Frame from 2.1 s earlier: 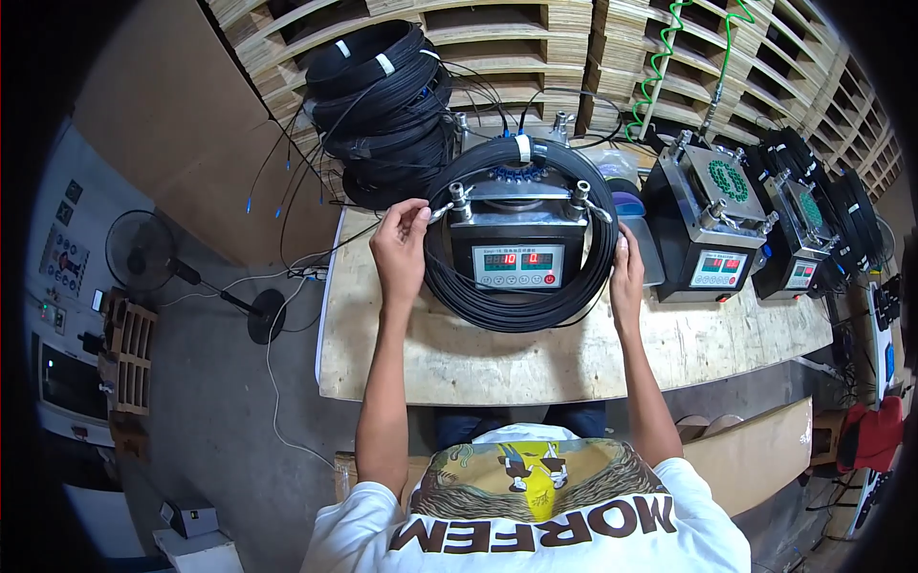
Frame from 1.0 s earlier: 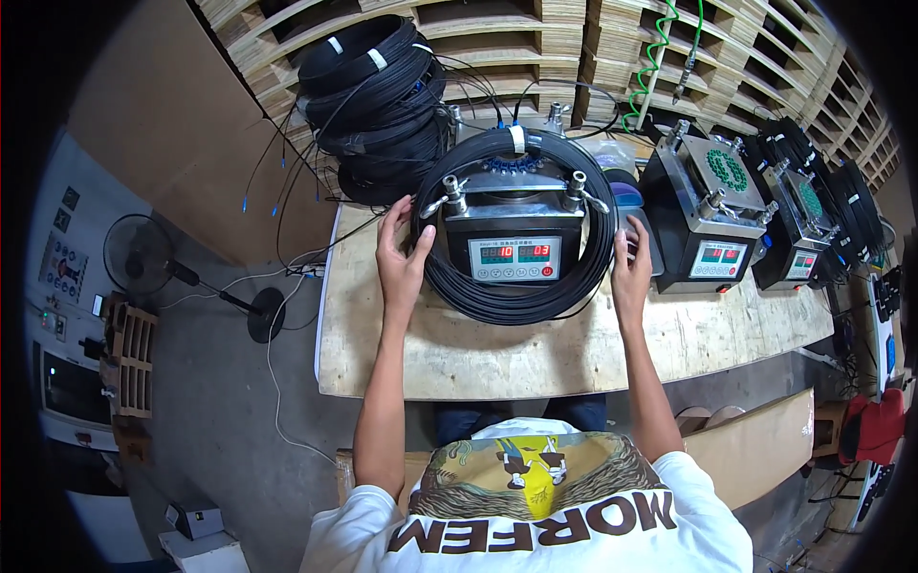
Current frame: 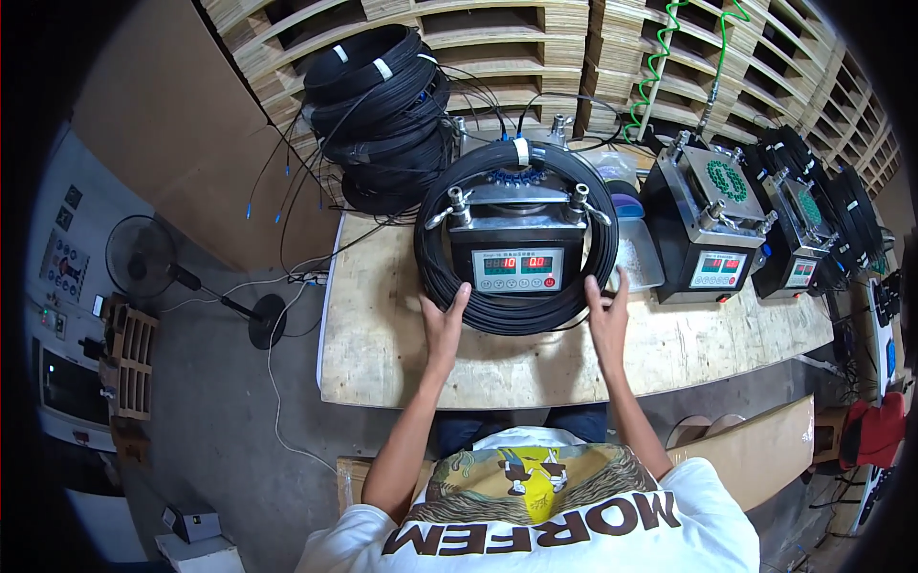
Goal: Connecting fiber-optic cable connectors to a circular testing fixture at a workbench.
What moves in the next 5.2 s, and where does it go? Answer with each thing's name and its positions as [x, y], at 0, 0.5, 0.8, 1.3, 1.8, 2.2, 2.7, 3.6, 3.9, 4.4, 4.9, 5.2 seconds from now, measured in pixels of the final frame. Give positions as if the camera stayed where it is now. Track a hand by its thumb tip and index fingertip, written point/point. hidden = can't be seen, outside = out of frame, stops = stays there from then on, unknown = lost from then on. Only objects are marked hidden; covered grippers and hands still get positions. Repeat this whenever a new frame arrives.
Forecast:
left hand: [468, 284]/[435, 267] [410, 250]/[415, 239] [422, 179]/[445, 171] [435, 226]/[424, 219] [416, 177]/[414, 165] [446, 114]/[448, 129] [449, 117]/[450, 125] [448, 142]/[454, 138] [449, 137]/[456, 138] [452, 141]/[458, 146] [451, 135]/[458, 139] [453, 134]/[459, 148]
right hand: [592, 279]/[619, 265] [632, 233]/[629, 222] [610, 172]/[590, 170] [589, 215]/[600, 213] [631, 172]/[626, 182] [580, 111]/[575, 121] [574, 114]/[572, 128] [565, 133]/[560, 143] [572, 122]/[560, 133] [574, 128]/[574, 132] stops

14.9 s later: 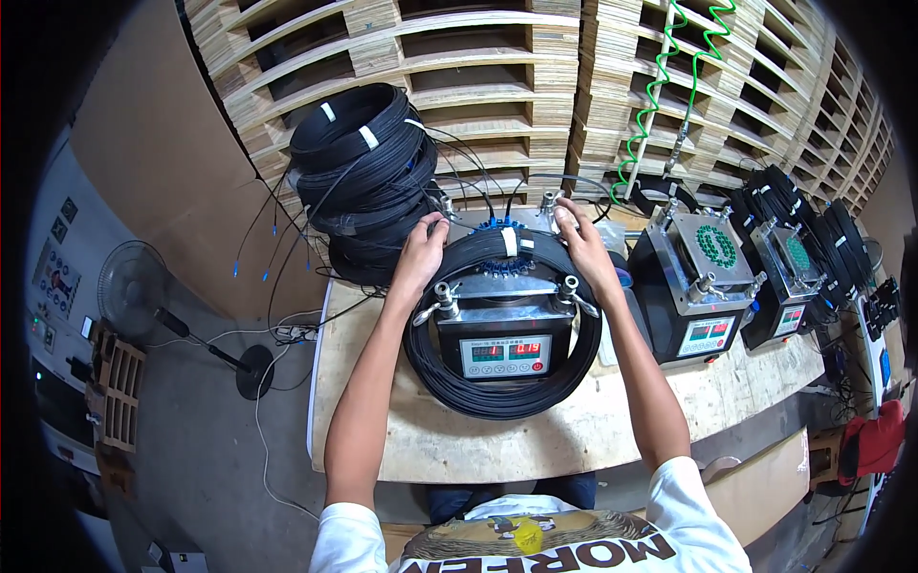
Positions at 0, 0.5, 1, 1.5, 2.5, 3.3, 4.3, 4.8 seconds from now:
left hand: [442, 220]/[443, 218] [436, 213]/[444, 229] [437, 213]/[446, 228] [439, 214]/[452, 225] [436, 211]/[430, 204] [436, 216]/[439, 213] stops

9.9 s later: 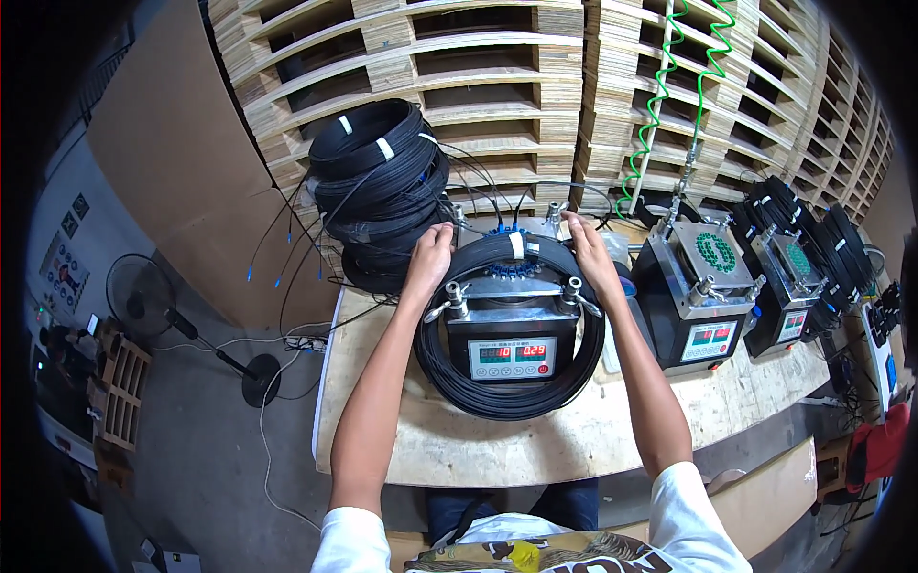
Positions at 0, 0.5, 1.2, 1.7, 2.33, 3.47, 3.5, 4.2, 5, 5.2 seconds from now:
left hand: [447, 225]/[452, 230] [450, 223]/[456, 231] [450, 222]/[456, 231] [451, 222]/[455, 230] [451, 221]/[454, 228] [450, 227]/[454, 231] [447, 228]/[451, 231] [467, 227]/[467, 227] [450, 218]/[450, 218] [446, 203]/[455, 210]
right hand: [574, 220]/[563, 215] [572, 220]/[566, 215] [571, 221]/[570, 209] [572, 219]/[570, 210] [573, 218]/[567, 213] [545, 196]/[556, 188] [545, 195]/[556, 189] [574, 190]/[578, 197] [544, 202]/[545, 190] [563, 223]/[556, 199]

